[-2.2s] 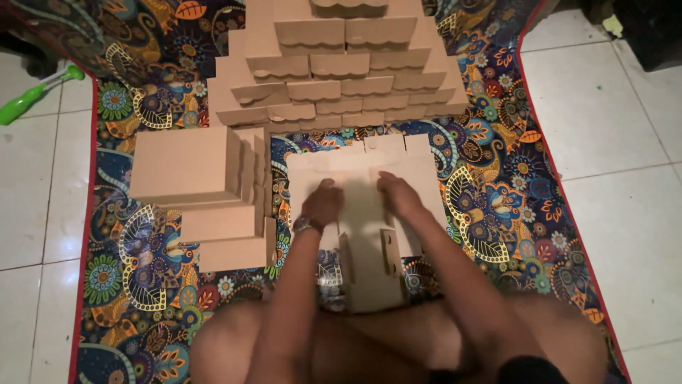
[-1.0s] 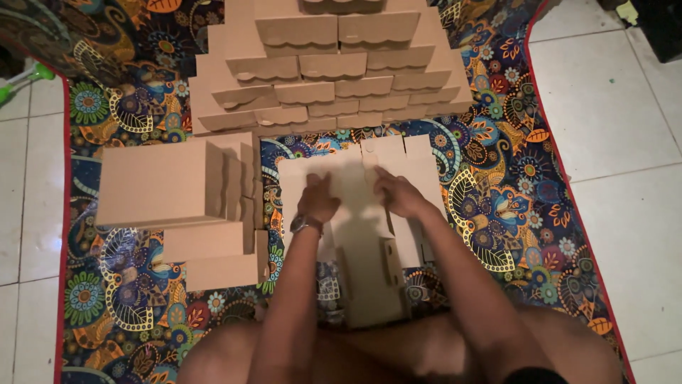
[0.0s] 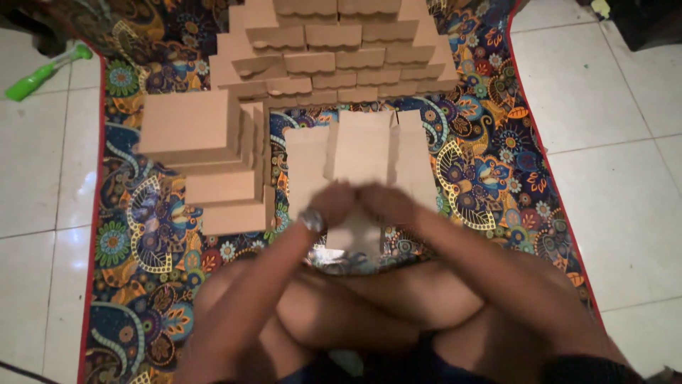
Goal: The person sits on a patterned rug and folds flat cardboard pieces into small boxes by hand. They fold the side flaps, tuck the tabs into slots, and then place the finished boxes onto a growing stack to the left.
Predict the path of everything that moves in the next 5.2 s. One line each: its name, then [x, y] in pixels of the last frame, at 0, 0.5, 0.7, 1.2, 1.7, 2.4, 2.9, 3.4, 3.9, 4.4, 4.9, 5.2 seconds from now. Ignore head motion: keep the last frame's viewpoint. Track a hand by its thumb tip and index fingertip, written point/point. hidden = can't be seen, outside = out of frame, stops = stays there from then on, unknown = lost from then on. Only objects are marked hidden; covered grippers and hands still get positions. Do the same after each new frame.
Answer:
left hand: [345, 199]/[348, 198] [330, 232]/[329, 221] [341, 234]/[340, 217] [347, 233]/[344, 231] [346, 226]/[349, 218] [348, 217]/[355, 214] [349, 233]/[355, 208] [361, 224]/[349, 218] [337, 194]/[334, 192] [355, 218]/[354, 183] stops
right hand: [369, 201]/[359, 190] [389, 240]/[397, 241] [381, 239]/[385, 241] [380, 248]/[384, 240] [377, 221]/[377, 208] [376, 224]/[375, 206] [390, 232]/[380, 199] [389, 223]/[387, 211] [400, 194]/[390, 187] [374, 216]/[379, 171] [373, 218]/[375, 178] [367, 216]/[374, 176]

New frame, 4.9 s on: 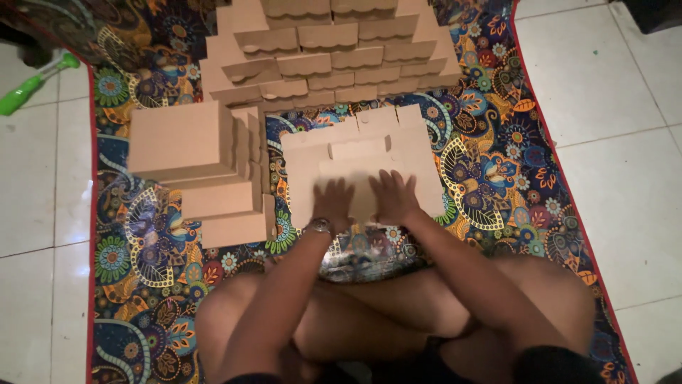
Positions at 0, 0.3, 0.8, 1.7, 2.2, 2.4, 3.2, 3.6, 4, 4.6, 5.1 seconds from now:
brown cardboard box blank: [361, 180] [361, 179] [361, 183] [364, 193] [360, 194] [362, 197] [363, 206] [362, 210] [365, 223] [363, 209] [362, 211]
left hand: [354, 219]/[351, 185] [358, 221]/[352, 184] [339, 220]/[342, 180] [344, 210]/[332, 195] [332, 180]/[296, 160] [330, 168]/[303, 149] [323, 177]/[333, 170] [336, 187]/[337, 167] [355, 185]/[351, 188] [341, 188]/[339, 188] [350, 202]/[352, 199]
right hand: [371, 219]/[372, 178] [365, 218]/[371, 176] [397, 214]/[375, 179] [395, 185]/[406, 174] [398, 174]/[396, 168] [406, 183]/[402, 179] [406, 164]/[391, 162] [394, 170]/[393, 167] [361, 190]/[365, 185] [387, 192]/[390, 196] [362, 200]/[362, 192]

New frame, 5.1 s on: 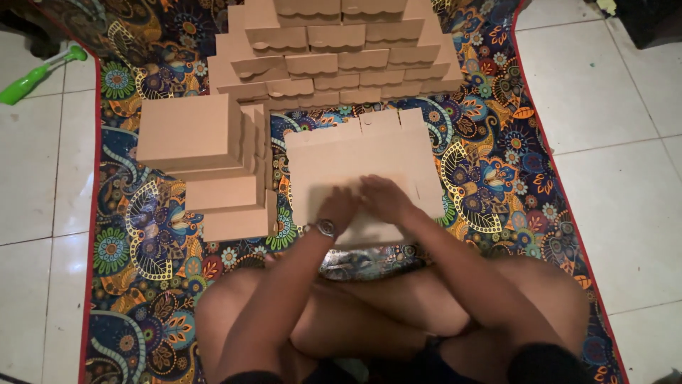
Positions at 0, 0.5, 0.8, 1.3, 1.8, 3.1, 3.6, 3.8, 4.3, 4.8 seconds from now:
brown cardboard box blank: [360, 210] [366, 211] [373, 204] [371, 223] [359, 220] [371, 188] [372, 176] [373, 172] [376, 169] [377, 167]
left hand: [348, 202]/[350, 198] [348, 206]/[352, 198] [346, 177]/[351, 169] [358, 246]/[359, 233] [366, 238]/[361, 219] [328, 217]/[317, 214] [333, 213]/[323, 207] [336, 212]/[327, 206] [354, 209]/[339, 196] [355, 210]/[345, 198]
right hand: [360, 198]/[361, 191] [408, 194]/[413, 178] [424, 162]/[425, 158] [409, 171]/[411, 166] [365, 224]/[361, 200] [339, 271]/[338, 241] [353, 243]/[353, 239] [362, 221]/[365, 223] [360, 215]/[359, 217] [358, 219]/[357, 211]

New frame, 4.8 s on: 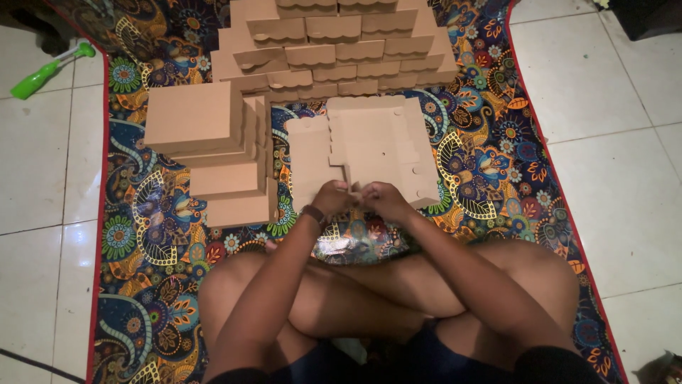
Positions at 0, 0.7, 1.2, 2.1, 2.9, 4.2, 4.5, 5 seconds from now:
brown cardboard box blank: [378, 155] [380, 155] [379, 155] [377, 157] [372, 155] [349, 153] stops
left hand: [357, 197]/[347, 186] [356, 196]/[347, 185] [358, 200]/[352, 191] [374, 198]/[350, 204] [344, 190]/[339, 183] [370, 185]/[369, 190] [370, 191]/[372, 189] [371, 194]/[376, 185]
right hand: [360, 205]/[359, 198] [365, 201]/[361, 199] [363, 199]/[361, 195] [362, 218]/[360, 210] [385, 168]/[393, 157] [377, 186]/[383, 173] [378, 185]/[385, 175] [377, 188]/[380, 180]

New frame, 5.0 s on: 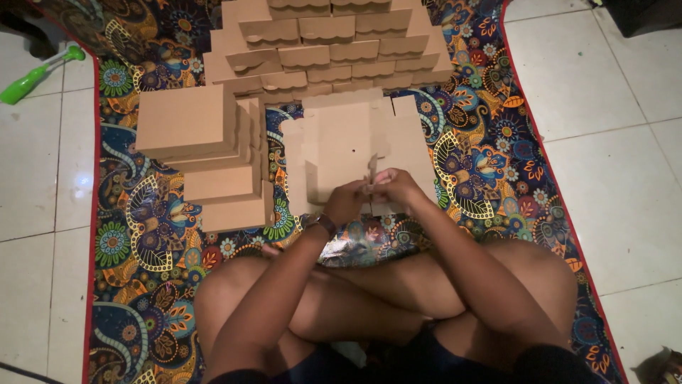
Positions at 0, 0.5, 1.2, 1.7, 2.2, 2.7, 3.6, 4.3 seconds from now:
brown cardboard box blank: [343, 155] [347, 157] [359, 157] [377, 152] [387, 160] [387, 167] [393, 171] [384, 170]
left hand: [365, 194]/[370, 186] [371, 194]/[375, 190] [348, 169]/[327, 164] [388, 206]/[385, 177] [347, 177]/[349, 175] [353, 182]/[347, 181] [358, 187]/[354, 191] [359, 185]/[353, 189]
right hand: [372, 189]/[375, 181] [364, 192]/[371, 190] [397, 190]/[397, 174] [390, 148]/[389, 149] [360, 177]/[357, 175] [357, 182]/[354, 180] [361, 183]/[362, 183] [358, 186]/[357, 186]

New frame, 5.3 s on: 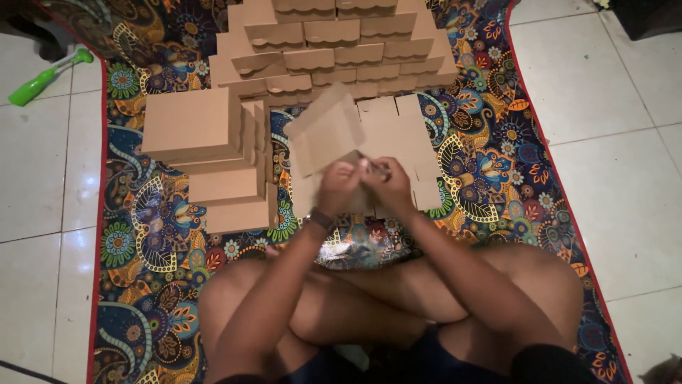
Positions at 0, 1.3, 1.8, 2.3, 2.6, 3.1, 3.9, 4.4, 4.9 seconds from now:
brown cardboard box blank: [332, 151] [324, 165] [325, 164] [329, 165] [338, 166] [360, 166] [373, 171] stops
left hand: [367, 167]/[355, 171] [364, 180]/[362, 172] [360, 180]/[359, 171] [362, 182]/[362, 171] [370, 182]/[372, 177] [329, 153]/[296, 137] [356, 156]/[356, 154] [359, 156]/[359, 155] [360, 157]/[361, 158]
right hand: [361, 175]/[374, 162] [371, 174]/[369, 181] [369, 172]/[368, 177] [371, 174]/[370, 178] [366, 179]/[371, 181] [386, 173]/[394, 168] [376, 152]/[374, 156] [366, 160]/[365, 164] [364, 161]/[365, 164]

